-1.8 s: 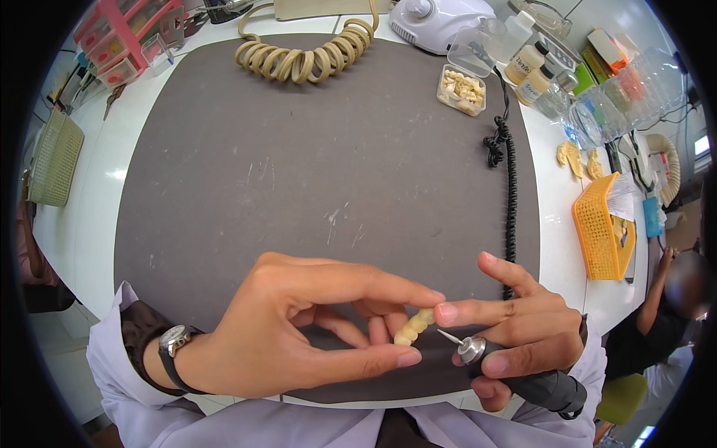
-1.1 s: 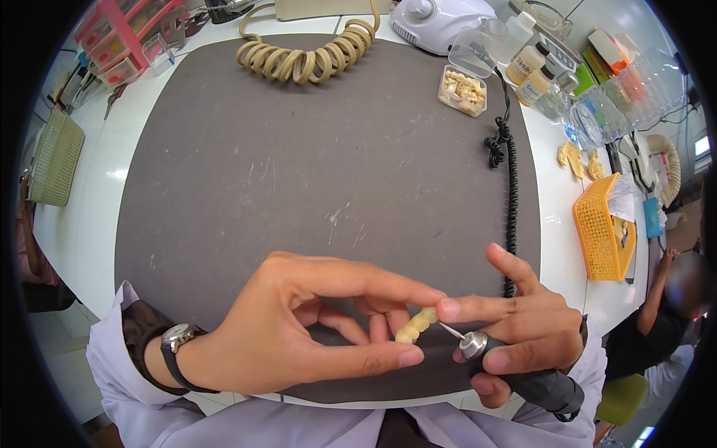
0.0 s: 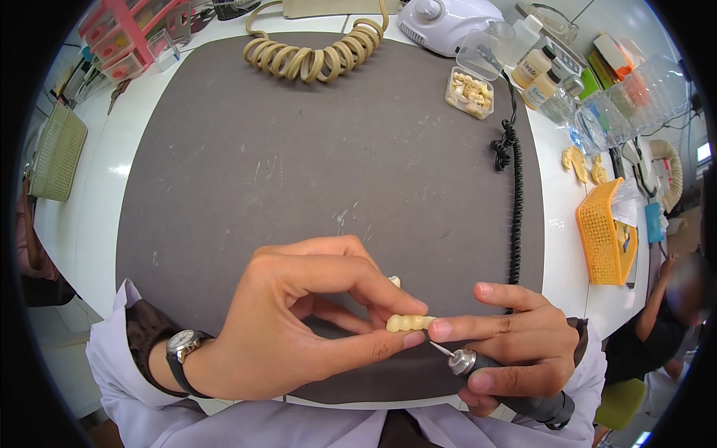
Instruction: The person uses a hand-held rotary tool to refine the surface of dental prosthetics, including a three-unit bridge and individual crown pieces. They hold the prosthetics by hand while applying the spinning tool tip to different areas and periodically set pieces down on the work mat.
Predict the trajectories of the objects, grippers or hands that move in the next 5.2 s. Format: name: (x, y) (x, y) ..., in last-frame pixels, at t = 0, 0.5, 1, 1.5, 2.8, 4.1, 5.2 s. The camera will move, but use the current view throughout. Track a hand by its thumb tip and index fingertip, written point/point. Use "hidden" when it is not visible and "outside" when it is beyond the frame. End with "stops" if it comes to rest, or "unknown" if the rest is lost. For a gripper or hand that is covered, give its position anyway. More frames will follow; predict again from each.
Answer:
ivory dental bridge: (411, 323) (410, 332) (410, 329) (422, 331) (438, 311) (432, 294) (434, 300)
black hand-held rotary tool: (513, 388) (516, 387) (501, 392) (514, 386) (521, 375) (514, 381) (518, 382)
left hand: (403, 342)/(416, 306) (405, 344)/(417, 315) (407, 349)/(409, 315) (403, 349)/(416, 316) (415, 315)/(441, 292) (417, 300)/(434, 272) (414, 312)/(429, 293)
right hand: (467, 384)/(473, 374) (461, 390)/(465, 380) (451, 386)/(457, 370) (462, 370)/(476, 356) (465, 373)/(479, 346) (465, 359)/(479, 349) (461, 376)/(481, 357)

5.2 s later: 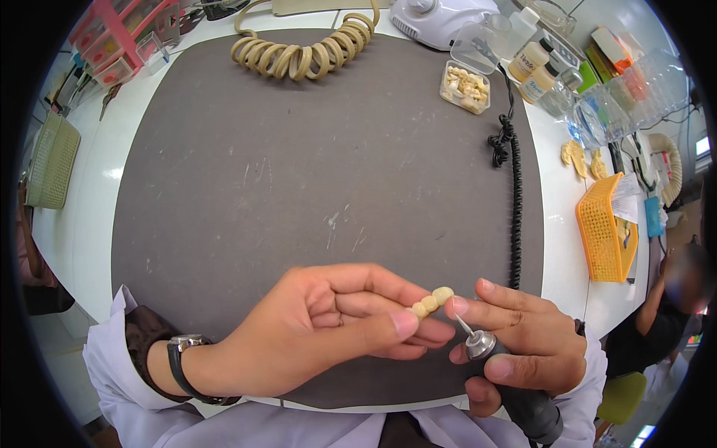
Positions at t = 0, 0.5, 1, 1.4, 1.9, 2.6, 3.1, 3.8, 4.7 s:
ivory dental bridge: (430, 304) (424, 315) stops
left hand: (409, 318)/(425, 296) (411, 334)/(428, 338) (399, 330)/(399, 352) (400, 332)/(397, 353) (402, 335)/(400, 345) (409, 336)/(400, 342) (412, 338)/(402, 340) (401, 331)/(394, 352) (407, 338)/(398, 350)
right hand: (459, 381)/(479, 365) (454, 389)/(467, 373) (449, 384)/(463, 367) (450, 372)/(464, 358) (450, 358)/(458, 352) (447, 359)/(455, 350) (444, 366)/(454, 355) (445, 371)/(451, 355) (443, 381)/(450, 356)

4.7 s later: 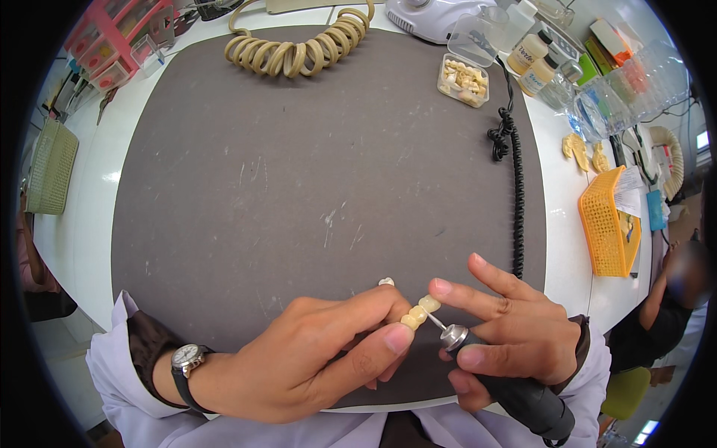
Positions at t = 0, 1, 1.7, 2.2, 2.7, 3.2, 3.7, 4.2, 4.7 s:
black hand-held rotary tool: (510, 382) (511, 386) (542, 370) (536, 371) (515, 391) (518, 385) (526, 377) (528, 374) (530, 369)
left hand: (407, 337)/(399, 350) (411, 340)/(397, 351) (398, 328)/(394, 367) (403, 326)/(395, 362) (401, 327)/(400, 348) (398, 328)/(400, 344) (400, 325)/(394, 356) (385, 297)/(381, 362) (399, 328)/(379, 351)
right hand: (445, 381)/(452, 356) (459, 370)/(461, 367) (485, 376)/(507, 360) (478, 374)/(495, 361) (450, 388)/(465, 373) (451, 395)/(469, 366) (476, 368)/(464, 364) (471, 371)/(473, 356) (478, 364)/(476, 356)

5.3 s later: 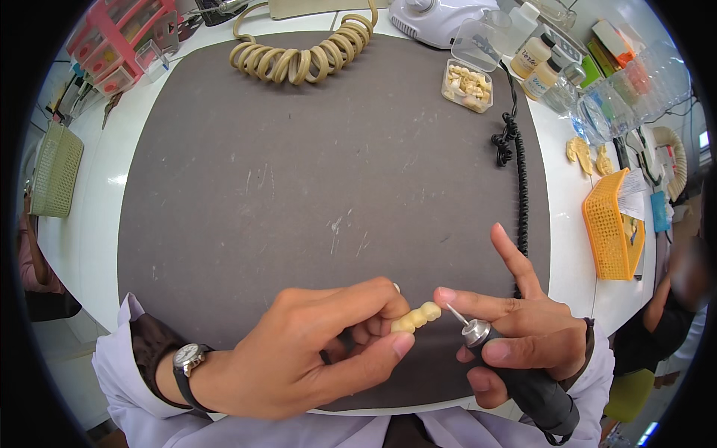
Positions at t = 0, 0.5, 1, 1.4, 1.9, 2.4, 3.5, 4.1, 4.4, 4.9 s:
ivory dental bridge: (416, 318) (417, 318) (416, 318) (416, 318) (415, 317) (415, 317) (417, 339) (419, 323) (412, 322) (418, 325)
black hand-held rotary tool: (522, 375) (516, 388) (512, 387) (512, 388) (512, 388) (514, 389) (514, 399) (518, 404) (531, 385) (527, 368)
left hand: (407, 344)/(392, 342) (410, 344)/(400, 339) (409, 346)/(396, 339) (410, 348)/(399, 337) (408, 342)/(399, 337) (406, 340)/(394, 339) (404, 359)/(400, 358) (409, 345)/(402, 347) (401, 339)/(398, 347) (410, 343)/(402, 348)
right hand: (470, 366)/(469, 363) (457, 386)/(458, 364) (453, 396)/(453, 363) (458, 392)/(452, 365) (452, 393)/(453, 366) (455, 398)/(458, 362) (480, 375)/(472, 380) (462, 394)/(482, 381) (479, 374)/(498, 365) (474, 351)/(486, 335)

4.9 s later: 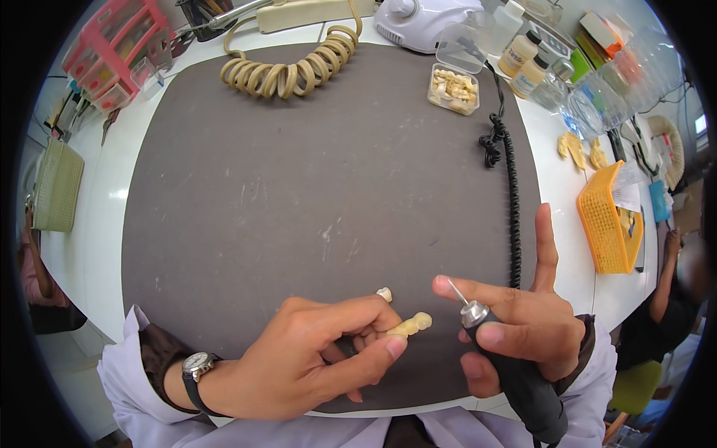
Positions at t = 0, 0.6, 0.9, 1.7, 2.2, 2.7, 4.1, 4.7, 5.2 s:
ivory dental bridge: (409, 327) (412, 330) (418, 325) (408, 309) (407, 311) hidden (408, 315) stops
black hand-held rotary tool: (515, 367) (518, 385) (520, 387) (505, 376) (505, 378) stops
left hand: (400, 345)/(394, 350) (401, 356)/(391, 346) (400, 355)/(410, 325) (405, 333)/(424, 301) (405, 338)/(420, 299) unknown
right hand: (465, 351)/(469, 336) (469, 377)/(474, 370) (467, 384)/(476, 369) (447, 370)/(453, 352) (448, 377)/(450, 356) (447, 377)/(455, 357) (448, 391)/(445, 360) (444, 387)/(441, 356) (459, 372)/(454, 356)

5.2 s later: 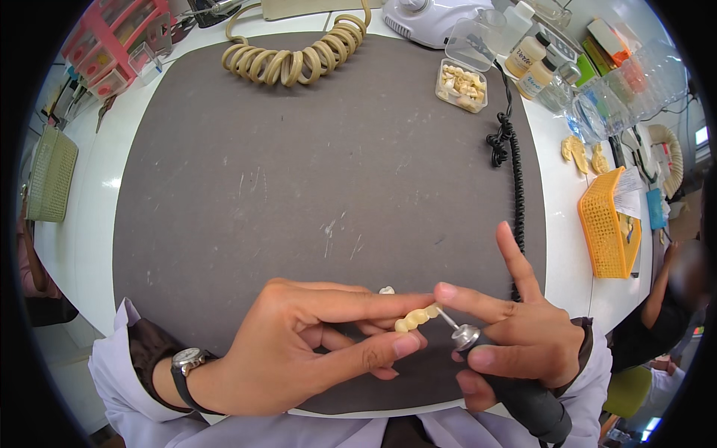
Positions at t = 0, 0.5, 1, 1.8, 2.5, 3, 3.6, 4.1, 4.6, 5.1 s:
ivory dental bridge: (417, 318) (419, 333) (413, 325) (317, 246) (305, 201) stops
black hand-held rotary tool: (515, 384) (547, 372) (543, 373) (542, 357) (573, 309) (571, 299) (569, 298) (569, 295) stops
left hand: (402, 346)/(419, 297) (398, 354)/(416, 318) (396, 328)/(411, 318) (328, 215)/(306, 231) (407, 111)/(414, 93) (468, 84)/(467, 79) (470, 83)/(464, 75) (465, 90)/(474, 86) (471, 89)/(467, 83) (477, 100)/(467, 86)
right hand: (463, 374)/(463, 360) (484, 376)/(505, 353) (472, 370)/(498, 351) (463, 341)/(489, 315) (509, 295)/(524, 263) (509, 282)/(518, 250) (507, 283)/(516, 251) (506, 282)/(516, 250) (507, 280)/(518, 248) (512, 278)/(518, 247)

